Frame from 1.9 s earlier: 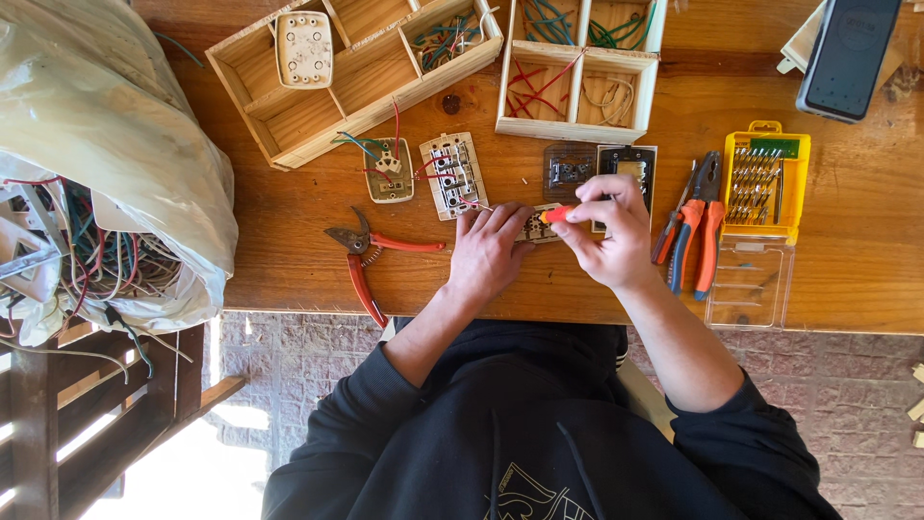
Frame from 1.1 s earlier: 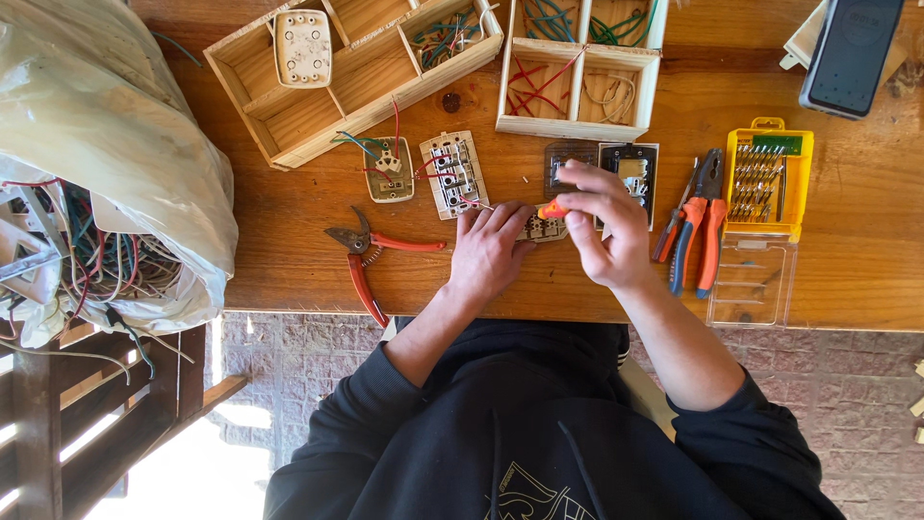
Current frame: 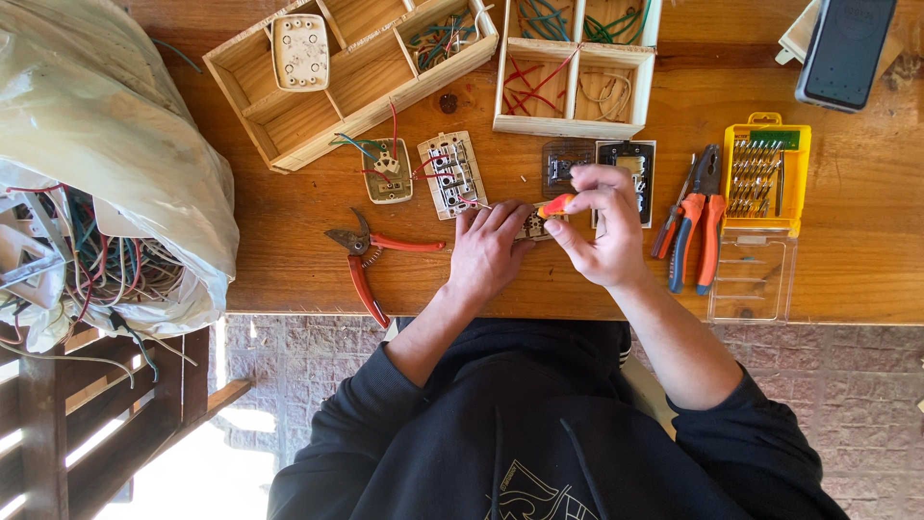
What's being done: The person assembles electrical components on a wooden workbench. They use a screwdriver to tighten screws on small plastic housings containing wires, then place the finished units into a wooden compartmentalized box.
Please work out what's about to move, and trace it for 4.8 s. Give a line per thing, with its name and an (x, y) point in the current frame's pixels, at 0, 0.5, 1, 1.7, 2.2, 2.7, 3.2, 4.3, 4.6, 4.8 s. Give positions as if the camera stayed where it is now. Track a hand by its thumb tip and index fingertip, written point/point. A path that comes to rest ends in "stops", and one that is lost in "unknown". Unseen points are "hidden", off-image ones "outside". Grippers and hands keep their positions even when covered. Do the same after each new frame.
red-orange screwdriver: (556, 207) (547, 213) (545, 218) (556, 207) (559, 201) (560, 222) (538, 231) (533, 220) stops
right hand: (551, 217)/(569, 210) (556, 213)/(553, 204) (561, 216)/(546, 213) (566, 206)/(560, 200) (566, 193)/(568, 185) (565, 219)/(567, 212) (535, 239)/(542, 230) (547, 224)/(539, 214) (541, 226)/(546, 214) (546, 220)/(533, 211)

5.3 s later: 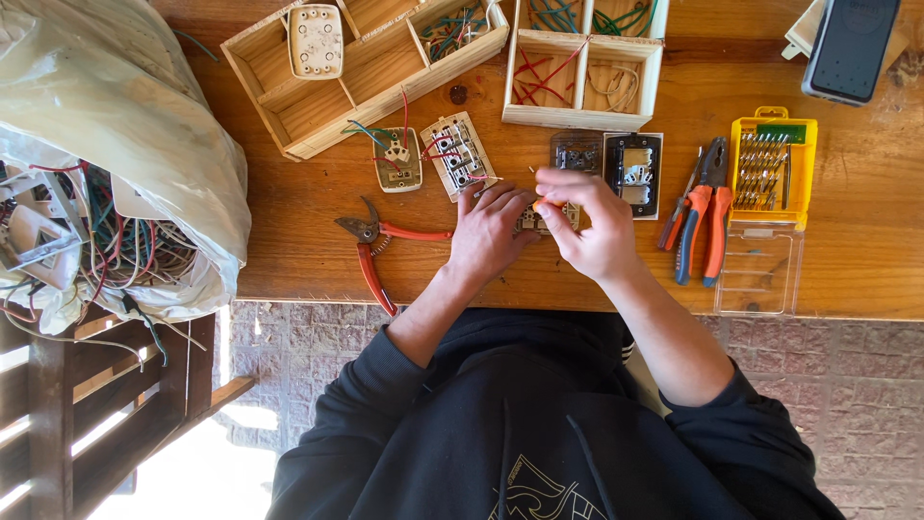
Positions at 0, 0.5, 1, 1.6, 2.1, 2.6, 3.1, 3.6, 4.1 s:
right hand: (540, 200)/(544, 201) (552, 205)/(547, 194) (555, 206)/(554, 196) (550, 209)/(538, 206) (539, 223)/(535, 218) (546, 217)/(544, 208) (542, 210)/(535, 204) (540, 212)/(537, 205) (550, 197)/(545, 190)

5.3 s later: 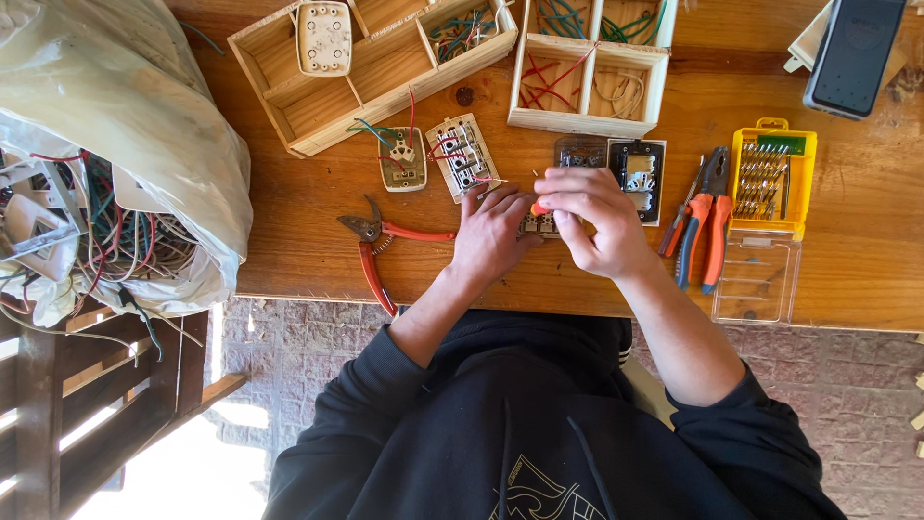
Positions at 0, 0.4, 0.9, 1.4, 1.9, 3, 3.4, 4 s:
red-orange screwdriver: (540, 208) (545, 204) (542, 209) (546, 204) (543, 208) (625, 218) (600, 233) hidden
beige oblong terminal block: (539, 222) (534, 221) (535, 223) (537, 223) (534, 223) (547, 224) (547, 225) (536, 243)
left hand: (541, 243)/(534, 199) (539, 243)/(534, 199) (539, 243)/(534, 199) (539, 243)/(536, 198) (539, 242)/(535, 198) (541, 236)/(525, 194) (516, 228)/(515, 221) (502, 243)/(501, 239)
right hand: (553, 206)/(537, 206) (545, 210)/(549, 205) (552, 210)/(537, 210) (554, 203)/(540, 196) (549, 209)/(546, 202) (642, 236)/(650, 236) (595, 254)/(601, 247) (539, 246)/(542, 227)

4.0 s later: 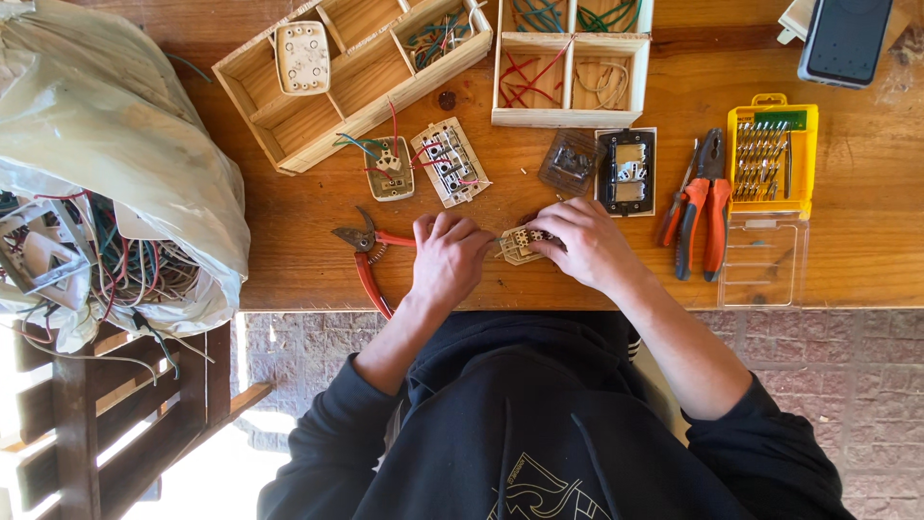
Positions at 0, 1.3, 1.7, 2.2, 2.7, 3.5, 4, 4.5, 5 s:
partly stripped green copper wire: (498, 251) (508, 260) (515, 262) (521, 261) (520, 259) (503, 262) (511, 248) (484, 255) (482, 248)
left hand: (491, 245)/(490, 241) (500, 265)/(495, 266) (512, 272)/(507, 257) (523, 269)/(514, 258) (507, 260)/(507, 254) (496, 262)/(488, 263) (488, 259)/(480, 259) (470, 260)/(463, 260) (465, 259)/(458, 261)
right hand: (529, 246)/(531, 226) (520, 260)/(527, 255) (522, 262)/(532, 258) (532, 257)/(541, 251) (535, 257)/(543, 251) (542, 249)/(553, 263) (539, 252)/(560, 228) (575, 221)/(576, 221) (602, 235)/(611, 251)

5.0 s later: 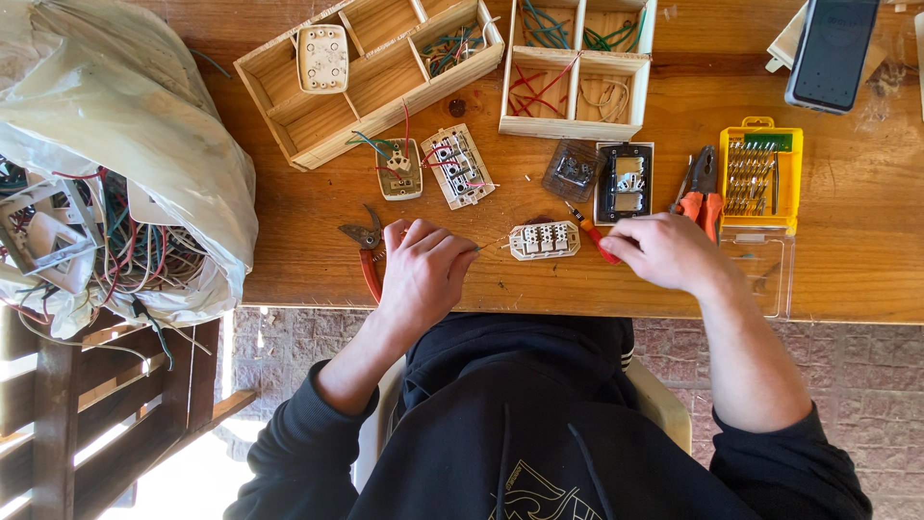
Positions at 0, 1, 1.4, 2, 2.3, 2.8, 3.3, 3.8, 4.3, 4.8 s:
beige oblong terminal block: (544, 240) (544, 240) (544, 240) (524, 252) (525, 245) (537, 241) (538, 240) (548, 234) stops
partly stripped green copper wire: (494, 243) (482, 269) (470, 246) (498, 251) (510, 254) (520, 257) (530, 243) (538, 214) (523, 151) (542, 176)
left hand: (477, 252)/(470, 254) (481, 278)/(475, 281) (456, 264)/(447, 265) (488, 251)/(484, 249) (499, 255)/(495, 256) (505, 256)/(501, 259) (512, 245)/(505, 247) (514, 222)/(509, 224) (520, 177)/(521, 180) (521, 181)/(527, 179)
right hand: (606, 237)/(614, 253) (460, 19)/(470, 48) (467, 156)/(471, 146) (504, 245)/(512, 238) (516, 255)/(525, 246) (536, 252)/(555, 259) (545, 243)/(548, 238) (584, 212)/(596, 233) (626, 163)/(605, 201) (556, 181)/(556, 175)

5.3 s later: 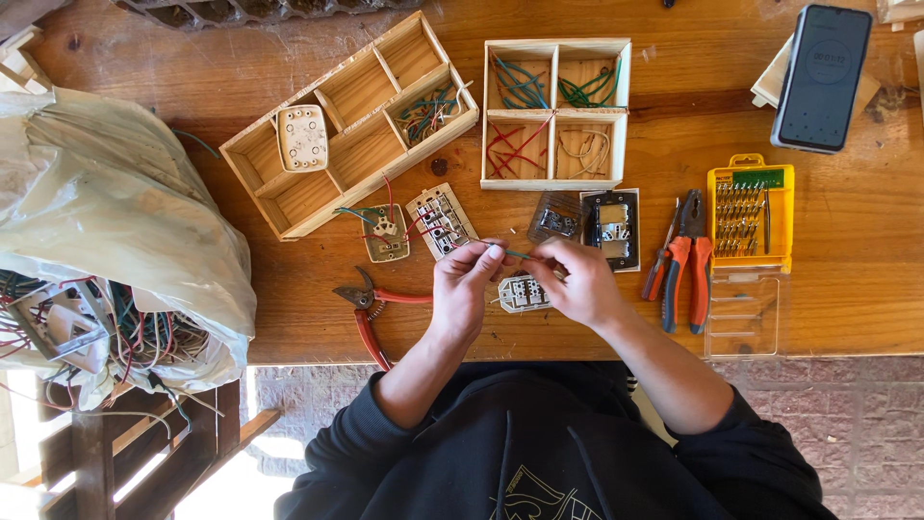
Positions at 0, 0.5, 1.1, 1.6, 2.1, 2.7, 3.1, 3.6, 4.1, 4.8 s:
red-orange screwdriver: (569, 282) (569, 282) (569, 282) (569, 282) (569, 282) (569, 282) (581, 295) (598, 336) (541, 317) (582, 295)
partly stripped green copper wire: (515, 254) (510, 256) (511, 258) (530, 147) (549, 38) (546, 83) stops
left hand: (500, 249)/(505, 243) (496, 246)/(503, 242) (505, 260)/(513, 255) (509, 231)/(518, 233) (524, 45)/(531, 51) (491, 204)/(496, 208) (523, 320)/(518, 282) (518, 311)/(515, 281) (493, 295)/(495, 287) (465, 320)/(472, 313)
right hand: (526, 262)/(528, 258) (522, 260)/(523, 261) (532, 252)/(527, 276) (563, 245)/(576, 291) (586, 254)/(593, 301) (625, 294)/(635, 312) (584, 308)/(601, 288) (610, 318)/(615, 306) (527, 302)/(529, 281) (578, 284)/(580, 270)

